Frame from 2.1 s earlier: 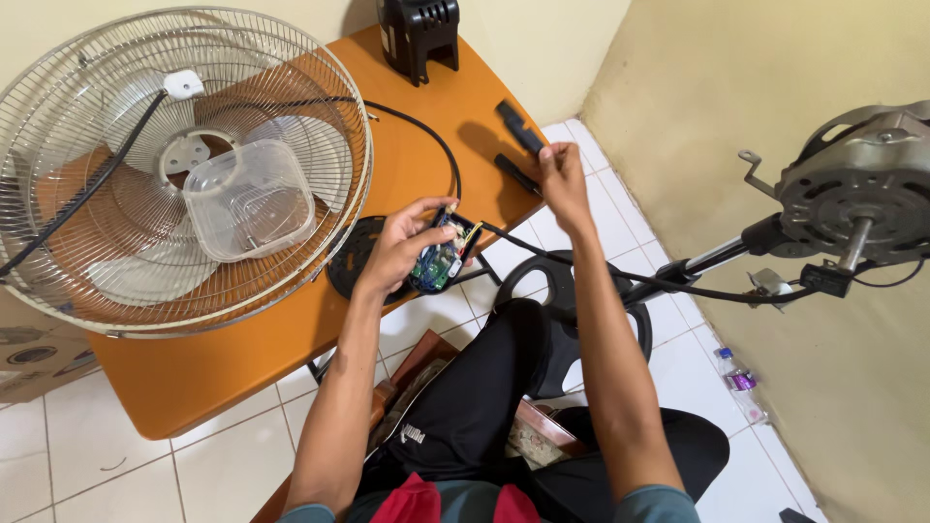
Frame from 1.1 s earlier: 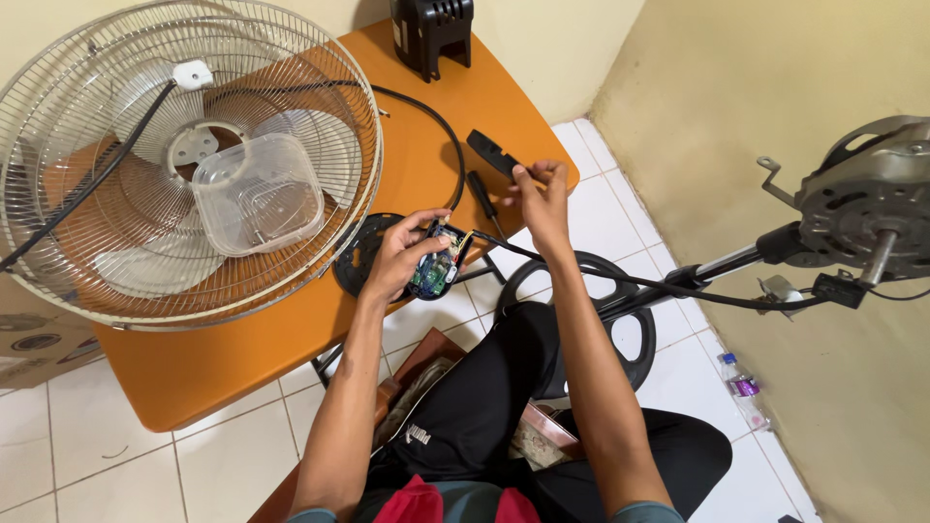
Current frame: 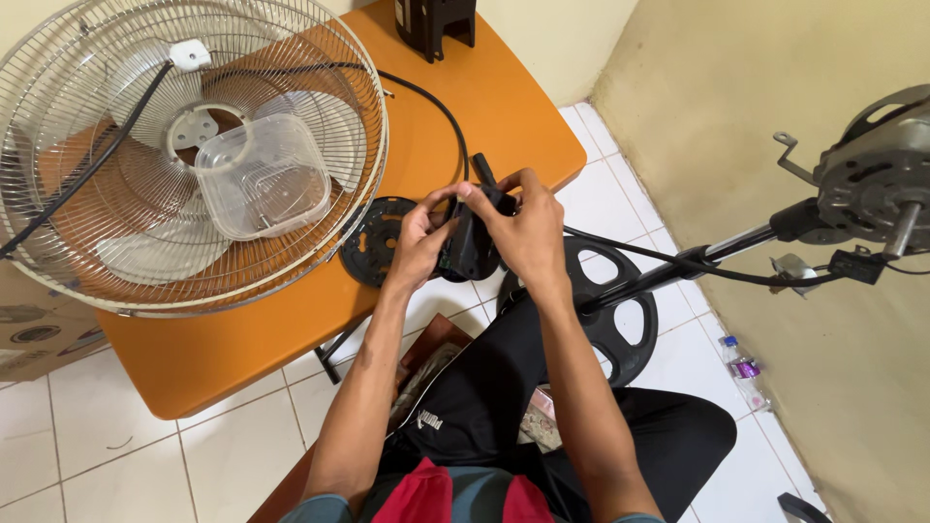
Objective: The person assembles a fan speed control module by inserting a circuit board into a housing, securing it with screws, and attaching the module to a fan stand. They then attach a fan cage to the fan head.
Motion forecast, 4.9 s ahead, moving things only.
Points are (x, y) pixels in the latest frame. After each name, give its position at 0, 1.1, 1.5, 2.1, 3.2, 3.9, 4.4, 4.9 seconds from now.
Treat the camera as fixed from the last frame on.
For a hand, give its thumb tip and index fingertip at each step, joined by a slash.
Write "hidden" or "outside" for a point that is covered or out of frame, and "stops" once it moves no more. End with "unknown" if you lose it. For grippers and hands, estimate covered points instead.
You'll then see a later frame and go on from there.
black plastic housing cover: (474, 235) (476, 246) (476, 242) (505, 230) (516, 230) (515, 228) (509, 224) (507, 224)
black fan motor cable: (683, 263) (683, 263) (683, 263) (683, 263) (680, 264) (672, 260) (672, 242) (670, 251)
right hand: (464, 188)/(503, 195) (503, 222)/(496, 222) (505, 217)/(495, 222) (538, 204)/(521, 199) (482, 220)/(498, 212) (486, 219)/(489, 216) stops

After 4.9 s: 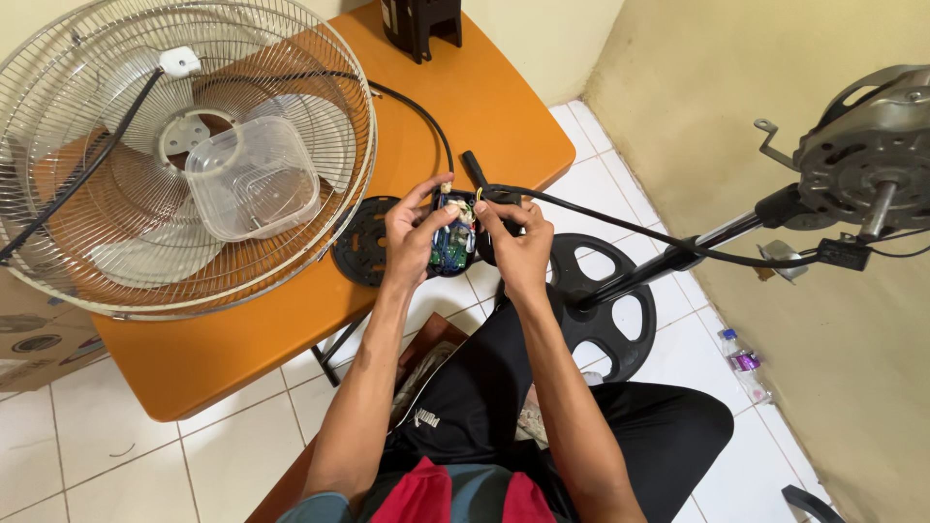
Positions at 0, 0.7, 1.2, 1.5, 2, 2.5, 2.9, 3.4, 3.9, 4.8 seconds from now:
black plastic housing cover: (498, 218) (499, 224) (500, 224) (506, 221) (494, 237) (492, 238) (486, 243) (492, 241) (493, 239) (491, 254)
left hand: (455, 210)/(451, 174) (463, 221)/(459, 176) (459, 220)/(456, 174) (461, 221)/(457, 176) (455, 217)/(454, 176) (456, 223)/(458, 181) (454, 222)/(458, 184) (452, 216)/(451, 192) (454, 217)/(458, 181) (456, 213)/(449, 202)

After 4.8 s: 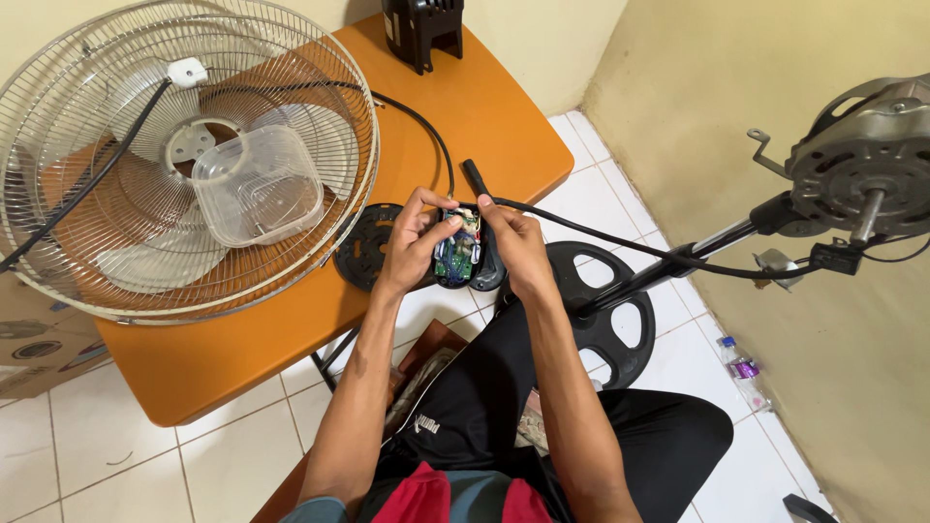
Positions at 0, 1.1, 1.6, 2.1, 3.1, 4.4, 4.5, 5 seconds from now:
black control housing with circuit board: (458, 245) (464, 241) (464, 237) (463, 237) (464, 236) (471, 230) stops
left hand: (455, 221)/(449, 210) (466, 223)/(461, 206) (470, 216)/(463, 204) (468, 216)/(454, 194) (473, 214)/(458, 211) stops
right hand: (486, 201)/(474, 226) (496, 192)/(478, 212) (494, 191)/(478, 205) (494, 192)/(477, 204) (500, 190)/(484, 202) (511, 190)/(492, 196) (511, 188)/(491, 198) (503, 190)/(483, 201)

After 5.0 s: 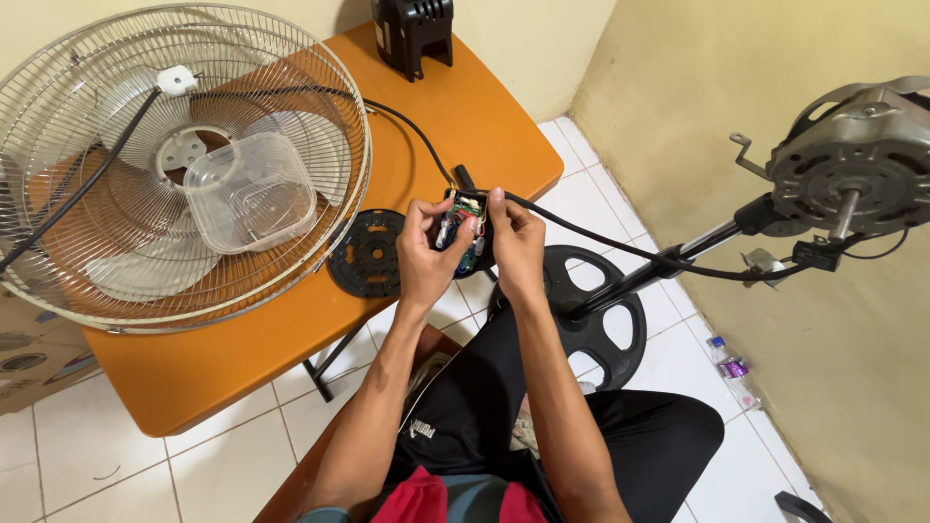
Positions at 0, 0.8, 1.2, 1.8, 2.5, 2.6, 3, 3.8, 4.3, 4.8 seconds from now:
black plastic housing cover: (487, 247) (497, 232) (490, 230) (484, 234) (505, 240) (506, 241) (500, 241) (480, 237) stops
left hand: (473, 222)/(450, 212) (466, 224)/(447, 217) (465, 226)/(448, 218) (467, 227)/(451, 215) (471, 226)/(455, 215) (472, 226)/(454, 215) (471, 225)/(454, 213) (460, 234)/(450, 221) stops
right hand: (497, 194)/(477, 205) (525, 220)/(527, 194) (522, 220)/(515, 201) (505, 227)/(513, 209) (508, 251)/(505, 216) (509, 253)/(505, 218) (495, 255)/(501, 213) (455, 250)/(504, 209) (466, 242)/(510, 209) (471, 239)/(508, 210)

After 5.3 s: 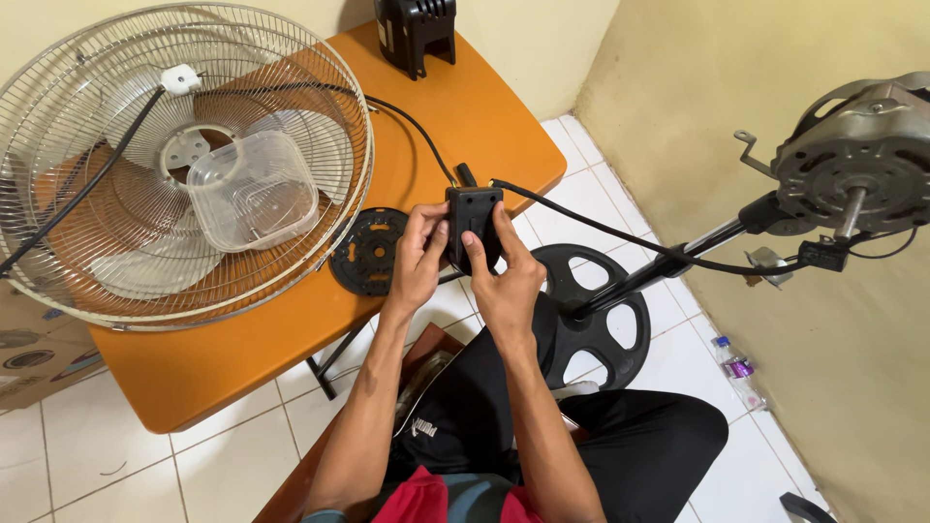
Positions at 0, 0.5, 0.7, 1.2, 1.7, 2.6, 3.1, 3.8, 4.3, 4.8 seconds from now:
black control housing with circuit board: (452, 232) (450, 230) (449, 230) (454, 236) (447, 238) (448, 238) (439, 229) (456, 230) (464, 229) (457, 210)
black plastic housing cover: (474, 228) (471, 227) (472, 228) (465, 233) (454, 238) (457, 237) (434, 228) (460, 230) (471, 228) (462, 207)
left hand: (444, 223)/(450, 212) (441, 223)/(436, 206) (442, 223)/(437, 200) (452, 232)/(450, 203) (436, 230)/(440, 203) (439, 223)/(446, 203) (407, 210)/(438, 212) (436, 209)/(451, 199) (464, 229)/(466, 208) (455, 208)/(455, 192)
right hand: (467, 237)/(501, 206) (468, 235)/(498, 205) (468, 235)/(498, 205) (459, 245)/(491, 216) (474, 236)/(482, 212) (479, 229)/(480, 214) (442, 255)/(463, 229) (475, 224)/(475, 205) (494, 212)/(490, 198) (478, 207)/(479, 193)

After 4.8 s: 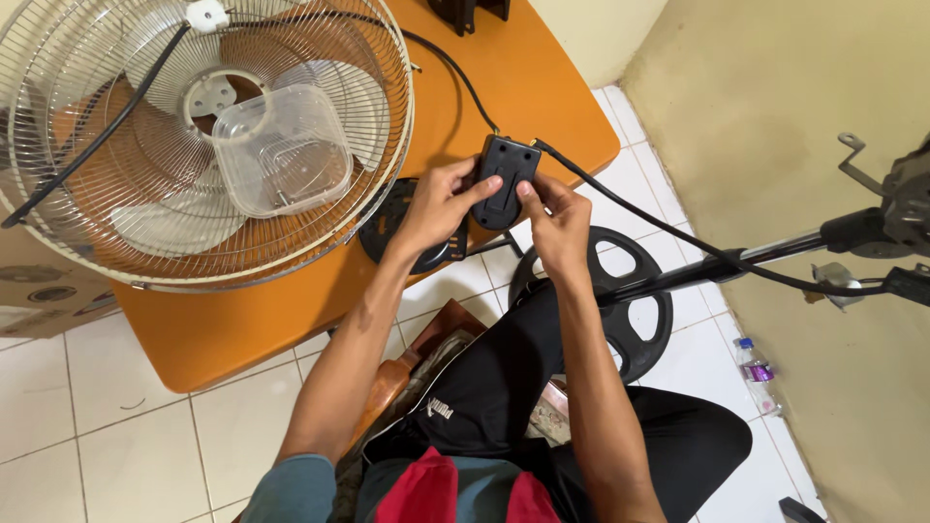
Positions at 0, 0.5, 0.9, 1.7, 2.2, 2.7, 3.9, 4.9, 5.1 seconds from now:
black control housing with circuit board: (497, 186) (491, 165) (484, 170) (491, 171) (488, 173) (488, 174) (491, 174) (500, 169) (501, 168)
black plastic housing cover: (503, 183) (494, 162) (487, 167) (493, 169) (491, 170) (490, 170) (493, 169) (512, 155) (503, 163)
black-handled screwdriver: (511, 147) (511, 147) (511, 147) (511, 147) (511, 147) (516, 154) (522, 124) (418, 125) (391, 135)
left hand: (497, 184)/(497, 166) (481, 162)/(468, 126) (473, 164)/(462, 135) (477, 169)/(471, 137) (472, 177)/(473, 146) (469, 176)/(472, 147) (472, 173)/(477, 142) (472, 182)/(467, 176) (474, 174)/(470, 165)
right hand: (521, 185)/(522, 170) (513, 154)/(519, 168) (505, 158)/(507, 165) (506, 158)/(515, 155) (506, 161)/(516, 159) (519, 175)/(528, 172) (542, 132)/(548, 123) (401, 143)/(421, 147) (376, 147)/(396, 149)

